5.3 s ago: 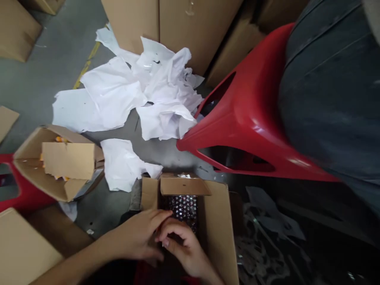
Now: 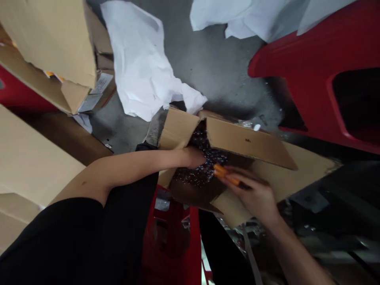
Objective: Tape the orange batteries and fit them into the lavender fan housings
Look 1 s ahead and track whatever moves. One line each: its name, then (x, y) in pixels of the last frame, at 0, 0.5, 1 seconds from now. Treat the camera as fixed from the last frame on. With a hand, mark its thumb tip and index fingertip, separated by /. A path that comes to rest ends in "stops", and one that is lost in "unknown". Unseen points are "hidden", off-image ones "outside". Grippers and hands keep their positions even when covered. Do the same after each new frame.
bunch of orange batteries: (227, 176) (306, 202) (287, 167)
left hand: (195, 162)/(195, 163) (212, 183)/(214, 179) (280, 218)/(292, 209)
right hand: (224, 179)/(223, 179) (301, 209)/(301, 199) (305, 205)/(288, 194)

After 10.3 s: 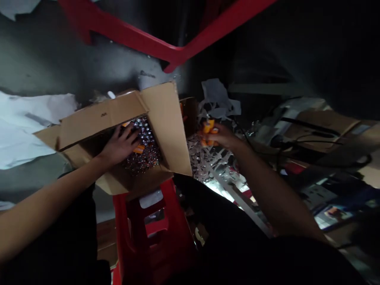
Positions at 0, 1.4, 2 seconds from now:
row of orange batteries: (136, 146) (75, 178) (84, 166)
left hand: (136, 146)/(148, 141) (67, 188)/(86, 164) (85, 165)/(87, 151)
right hand: (199, 136)/(201, 129) (125, 138)/(129, 129) (139, 140)/(137, 127)

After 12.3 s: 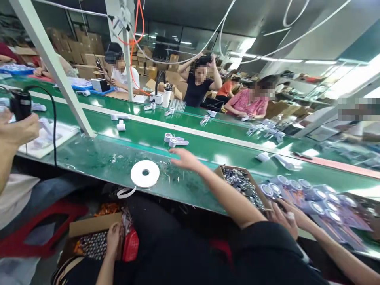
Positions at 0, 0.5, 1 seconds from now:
pair of lavender fan housings: (175, 141) (180, 137) (142, 146)
right hand: (172, 164)/(168, 156) (181, 137)/(182, 133) (150, 152)/(145, 145)

